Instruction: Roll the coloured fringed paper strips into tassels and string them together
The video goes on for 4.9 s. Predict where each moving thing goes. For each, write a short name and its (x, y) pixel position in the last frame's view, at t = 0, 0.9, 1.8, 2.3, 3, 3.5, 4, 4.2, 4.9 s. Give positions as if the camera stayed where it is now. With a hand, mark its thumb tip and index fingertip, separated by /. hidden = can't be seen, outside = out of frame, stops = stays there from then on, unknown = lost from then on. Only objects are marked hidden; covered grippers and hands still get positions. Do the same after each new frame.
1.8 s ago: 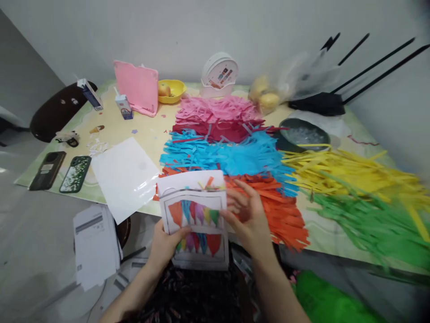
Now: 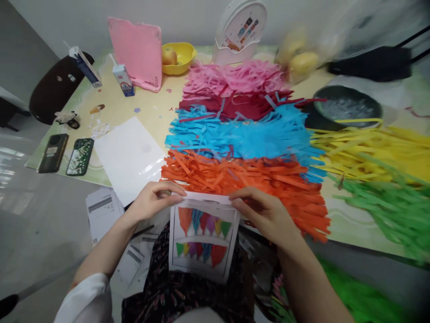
packet with tassel garland picture: (203, 237) (204, 242) (153, 256) (121, 250) (125, 243) (123, 242) (115, 243) stops
glossy white sheet with clear stickers: (130, 160) (130, 160) (130, 160) (130, 160) (130, 160) (128, 165) (121, 166) stops
left hand: (183, 199)/(187, 197) (185, 199)/(192, 198) (153, 266)/(162, 251) (133, 223)/(140, 222) (139, 215)/(143, 217) (137, 213)/(142, 214) (130, 215)/(134, 215) stops

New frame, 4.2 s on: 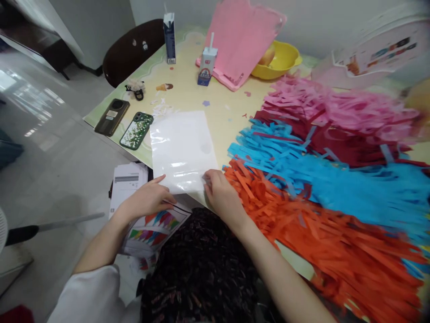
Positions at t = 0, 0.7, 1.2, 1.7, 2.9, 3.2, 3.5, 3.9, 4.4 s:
packet with tassel garland picture: (155, 230) (154, 231) (155, 231) (156, 233) (289, 303) (291, 304) (286, 299) (220, 270) hidden
orange fringed paper strip: (316, 231) (316, 231) (316, 231) (316, 231) (316, 231) (316, 231) (316, 231) (316, 231) (306, 224)
left hand: (176, 207)/(175, 208) (176, 205)/(177, 207) (176, 205)/(177, 206) (177, 205)/(178, 205) (291, 252)/(296, 245) (289, 251)/(298, 247) (287, 253)/(295, 248) (200, 247)/(208, 238) (280, 263)/(271, 255)
right hand: (208, 185)/(202, 178) (216, 176)/(209, 167) (216, 175)/(206, 168) (215, 171)/(205, 167) (327, 266)/(340, 242) (322, 260)/(330, 236) (311, 255)/(309, 250) (276, 307)/(272, 266) (337, 264)/(333, 252)

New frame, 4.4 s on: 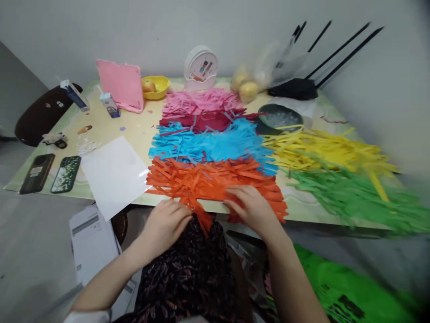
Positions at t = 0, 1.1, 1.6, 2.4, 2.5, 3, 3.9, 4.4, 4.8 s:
orange fringed paper strip: (212, 184) hidden (183, 170) (197, 145) (200, 145) (192, 151) (197, 154) (197, 158) (196, 159)
right hand: (225, 198)/(224, 192) (217, 191)/(210, 184) (189, 159)/(179, 151) (218, 136)/(208, 133) (225, 137)/(212, 139) (200, 147)/(199, 148) (204, 146)/(222, 149) (204, 153)/(218, 158) (204, 155)/(215, 159)

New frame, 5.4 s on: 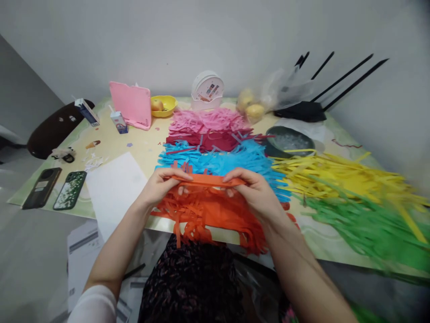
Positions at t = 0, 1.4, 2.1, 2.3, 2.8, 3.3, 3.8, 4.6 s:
orange fringed paper strip: (205, 181) (202, 184) (202, 184) (204, 184) (207, 193) (202, 181) (214, 152) (197, 152)
left hand: (185, 178)/(191, 179) (190, 184)/(185, 184) (189, 185)/(194, 182) (188, 187)/(192, 186) (201, 196)/(201, 200) (195, 185)/(205, 185) (213, 155)/(218, 150) (192, 137)/(192, 140)
right hand: (227, 185)/(224, 183) (221, 183)/(218, 188) (219, 185)/(215, 184) (222, 188)/(216, 190) (228, 200)/(213, 206) (203, 189)/(203, 193) (212, 155)/(211, 152) (280, 119)/(279, 119)

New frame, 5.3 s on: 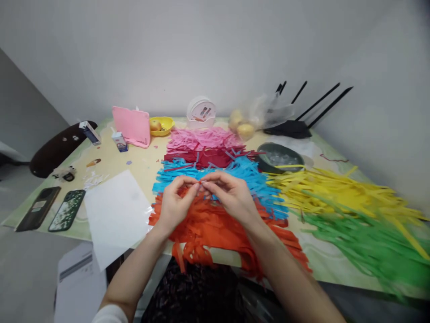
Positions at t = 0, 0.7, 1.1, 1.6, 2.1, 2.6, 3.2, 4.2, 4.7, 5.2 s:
orange fringed paper strip: (199, 187) (179, 209) (173, 213) (174, 213) (169, 215) (168, 209) (113, 159) (129, 171) stops
orange fringed paper strip: (212, 229) (212, 229) (212, 229) (212, 229) (212, 229) (212, 229) (212, 229) (226, 224) (225, 224) (115, 158)
left hand: (198, 185)/(199, 187) (199, 195)/(193, 195) (197, 196)/(192, 198) (194, 199)/(192, 195) (195, 199)/(194, 196) (193, 197)/(191, 199) (132, 149)/(129, 146) (224, 246)/(219, 238) (212, 219)/(215, 221) (90, 162)/(90, 160)
right hand: (203, 184)/(200, 183) (198, 190)/(198, 193) (197, 194)/(195, 194) (199, 195)/(198, 196) (197, 196)/(199, 196) (202, 186)/(207, 192) (222, 207)/(218, 204) (236, 240)/(234, 244) (225, 246)/(216, 236) (228, 236)/(220, 219)

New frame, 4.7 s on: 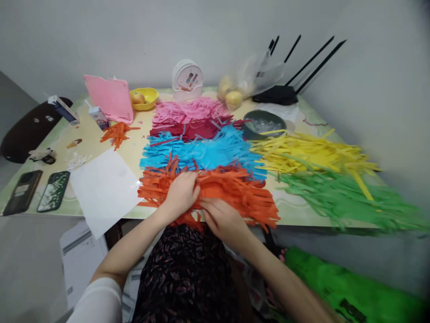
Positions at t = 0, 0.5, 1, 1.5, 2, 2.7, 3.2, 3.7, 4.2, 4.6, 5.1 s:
orange fringed paper strip: (208, 189) (88, 135) (164, 183) (185, 171) (187, 178) (180, 179) (182, 181) (183, 184) (187, 177) (189, 173) (187, 172)
left hand: (195, 185)/(198, 187) (57, 137)/(57, 135) (161, 181)/(164, 180) (165, 169)/(173, 168) (152, 177)/(173, 177) (177, 183)/(171, 186) (175, 182)/(159, 188) (178, 189)/(163, 192) (179, 177)/(171, 181) (168, 178)/(176, 180) (176, 174)/(171, 184)
right hand: (207, 207)/(198, 200) (210, 199)/(203, 186) (175, 181)/(164, 164) (216, 167)/(199, 158) (216, 181)/(194, 165) (189, 175)/(199, 178) (194, 177)/(207, 182) (199, 176)/(212, 180) (202, 174)/(207, 180) (211, 179)/(210, 178) (205, 169)/(206, 175)

